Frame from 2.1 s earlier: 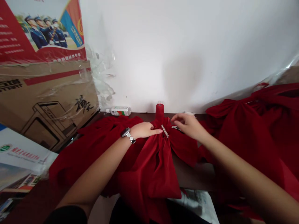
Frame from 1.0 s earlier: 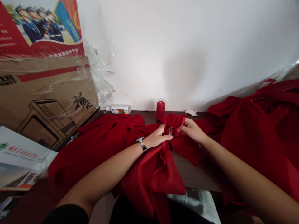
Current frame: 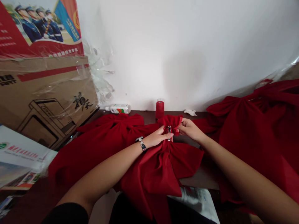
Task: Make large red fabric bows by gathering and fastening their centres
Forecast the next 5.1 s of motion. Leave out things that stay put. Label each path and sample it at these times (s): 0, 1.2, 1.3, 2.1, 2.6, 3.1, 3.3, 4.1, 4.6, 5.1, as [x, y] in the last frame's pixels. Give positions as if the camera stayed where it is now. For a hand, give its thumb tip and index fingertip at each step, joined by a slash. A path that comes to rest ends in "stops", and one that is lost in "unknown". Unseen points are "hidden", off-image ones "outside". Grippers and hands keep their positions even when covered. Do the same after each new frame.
right hand: [173, 127]/[176, 127] [173, 119]/[173, 121] [172, 116]/[173, 119] [170, 118]/[171, 119] [172, 120]/[174, 122] [172, 119]/[174, 120] [173, 119]/[175, 121] [174, 116]/[175, 119] [194, 105]/[195, 107] [225, 95]/[223, 97]

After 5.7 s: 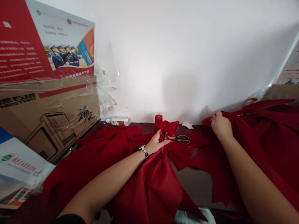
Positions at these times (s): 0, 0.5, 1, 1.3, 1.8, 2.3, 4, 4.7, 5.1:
sewing needle with red thread: hidden [184, 121] [177, 132] hidden hidden hidden hidden [175, 128] [171, 126]
left hand: [170, 140]/[168, 133] [169, 140]/[168, 133] [169, 141]/[168, 131] [170, 143]/[169, 133] [171, 144]/[170, 134] [170, 143]/[170, 134] [172, 150]/[172, 138] unknown
right hand: [213, 117]/[212, 116] [184, 124]/[182, 122] [178, 133]/[178, 134] [177, 132]/[177, 134] [176, 133]/[176, 136] [177, 131]/[177, 136] [177, 135]/[174, 133] [181, 125]/[180, 127] [175, 131]/[174, 134]

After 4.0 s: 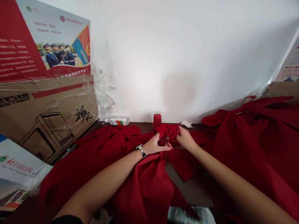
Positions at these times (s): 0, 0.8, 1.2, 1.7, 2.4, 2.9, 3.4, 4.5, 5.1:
right hand: [175, 134]/[172, 132] [179, 124]/[178, 126] [173, 130]/[173, 133] [174, 128]/[175, 130] [175, 127]/[177, 130] [177, 125]/[178, 128] [177, 124]/[177, 127] [173, 129]/[173, 131] [172, 131]/[173, 136]

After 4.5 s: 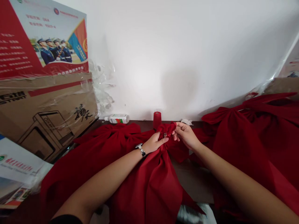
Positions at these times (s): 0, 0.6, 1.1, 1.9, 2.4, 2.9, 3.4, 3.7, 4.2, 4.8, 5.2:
large red fabric bow with metal clip: [157, 162] [157, 162] [158, 163] [158, 163] [157, 163] [157, 163] [156, 162] [156, 163] [156, 163] [156, 156] [156, 160]
left hand: [168, 138]/[170, 132] [169, 139]/[172, 135] [170, 141]/[172, 137] [170, 141]/[172, 138] [169, 140]/[171, 136] [169, 141]/[171, 136] [166, 135]/[166, 133] [168, 136]/[166, 135] [168, 138]/[165, 138] [163, 131]/[162, 128] [166, 133]/[162, 130]
right hand: [173, 127]/[173, 129] [172, 129]/[173, 133] [171, 133]/[173, 135] [173, 133]/[173, 135] [171, 133]/[173, 137] [171, 132]/[172, 133] [170, 134]/[167, 134] [168, 135]/[165, 133] [162, 145]/[159, 147] [159, 178]/[161, 178] [172, 179]/[172, 178]

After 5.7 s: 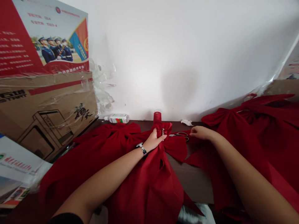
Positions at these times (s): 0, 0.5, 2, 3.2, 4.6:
right hand: [189, 136]/[192, 138] [181, 144]/[184, 143] [159, 148]/[163, 152] [164, 143]/[161, 142] [164, 142]/[165, 144]

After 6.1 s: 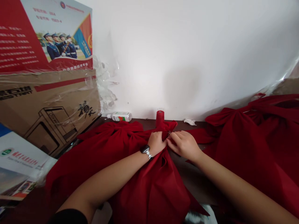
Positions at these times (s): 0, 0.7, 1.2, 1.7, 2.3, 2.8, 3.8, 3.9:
left hand: [166, 138]/[163, 138] [166, 138]/[163, 139] [169, 137]/[163, 140] [168, 137]/[164, 140] [172, 138]/[173, 135] [174, 142]/[174, 131] [171, 136]/[170, 143] [172, 136]/[170, 143]
right hand: [168, 139]/[171, 142] [171, 140]/[172, 147] [171, 140]/[174, 146] [170, 137]/[172, 144] [177, 129]/[176, 131] [175, 131]/[174, 134] [174, 131]/[174, 130] [174, 131]/[174, 129]

